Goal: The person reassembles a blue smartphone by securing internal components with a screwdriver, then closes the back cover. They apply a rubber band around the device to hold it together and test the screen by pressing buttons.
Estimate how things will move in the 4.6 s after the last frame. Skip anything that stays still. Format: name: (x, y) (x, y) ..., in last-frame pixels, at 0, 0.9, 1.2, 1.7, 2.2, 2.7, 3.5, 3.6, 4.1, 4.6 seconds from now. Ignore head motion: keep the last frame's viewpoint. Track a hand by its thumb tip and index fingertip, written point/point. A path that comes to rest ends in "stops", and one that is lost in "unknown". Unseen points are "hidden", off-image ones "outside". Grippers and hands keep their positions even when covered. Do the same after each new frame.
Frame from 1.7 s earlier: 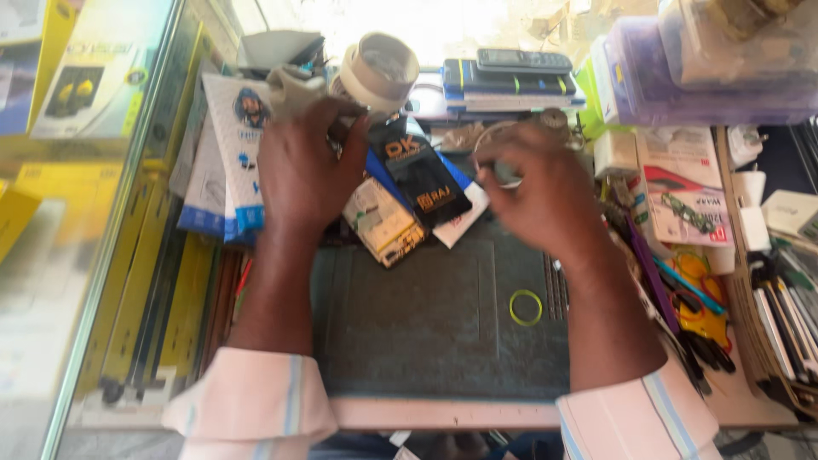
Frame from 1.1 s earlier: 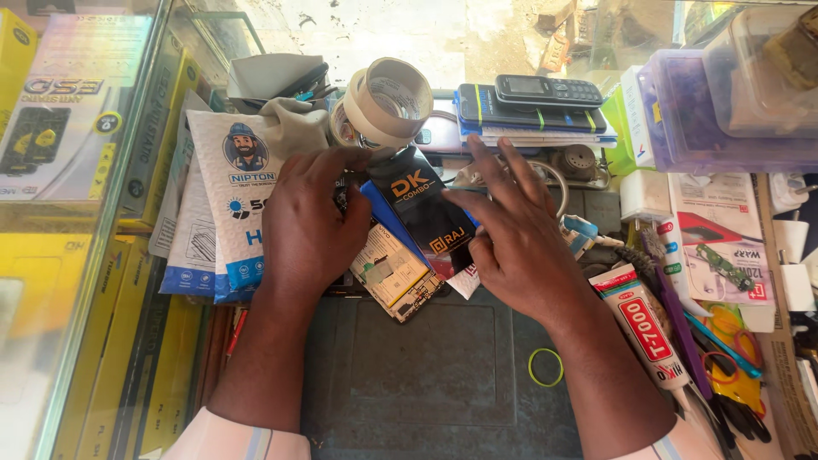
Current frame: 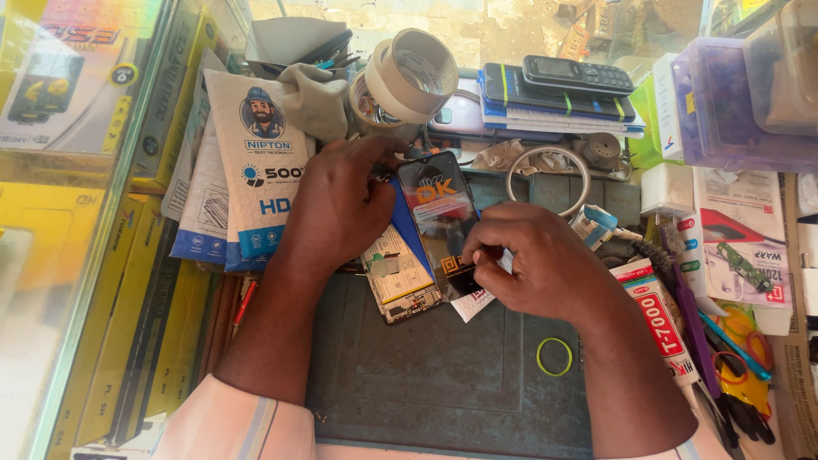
right hand: (475, 256)/(471, 250) (501, 247)/(488, 240) (505, 261)/(486, 256) (491, 255)/(468, 236) (475, 267)/(443, 236) (485, 249)/(464, 229) (483, 251)/(462, 231) (483, 250)/(461, 230) (486, 248)/(474, 233) (482, 269)/(520, 259)

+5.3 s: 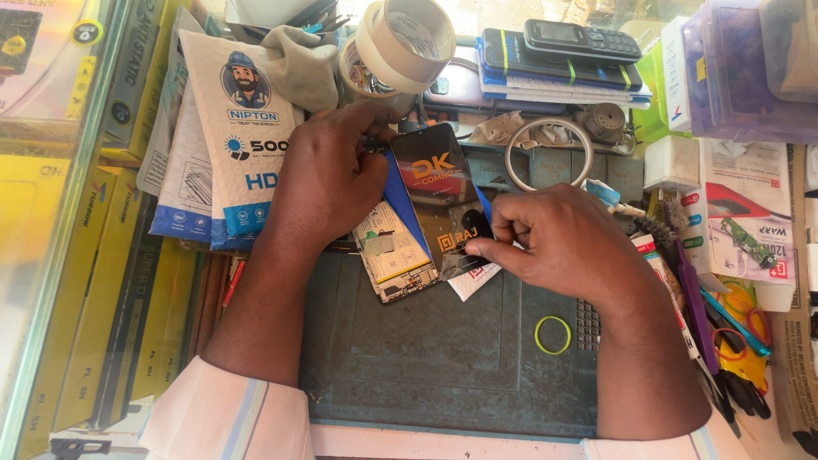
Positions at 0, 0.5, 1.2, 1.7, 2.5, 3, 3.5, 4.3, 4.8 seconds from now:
right hand: (474, 251)/(516, 242) (474, 233)/(500, 225) (471, 235)/(452, 214) (478, 234)/(457, 216) (492, 229)/(479, 219) (467, 255)/(448, 239) (489, 233)/(480, 225) (496, 242)/(481, 234) (493, 245)/(505, 232)

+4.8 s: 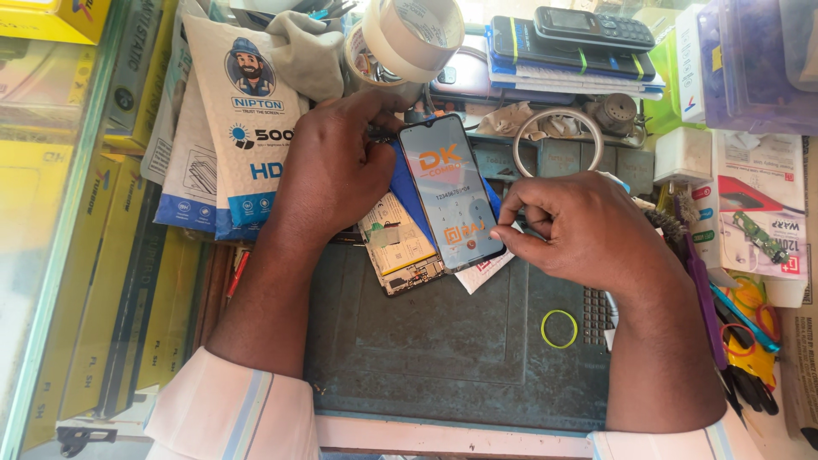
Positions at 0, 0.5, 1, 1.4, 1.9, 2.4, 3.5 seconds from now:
right hand: (502, 236)/(514, 224) (498, 241)/(515, 228) (499, 240)/(516, 226) (495, 227)/(513, 217) (487, 262)/(518, 237) (493, 231)/(526, 222) (485, 229)/(519, 217)

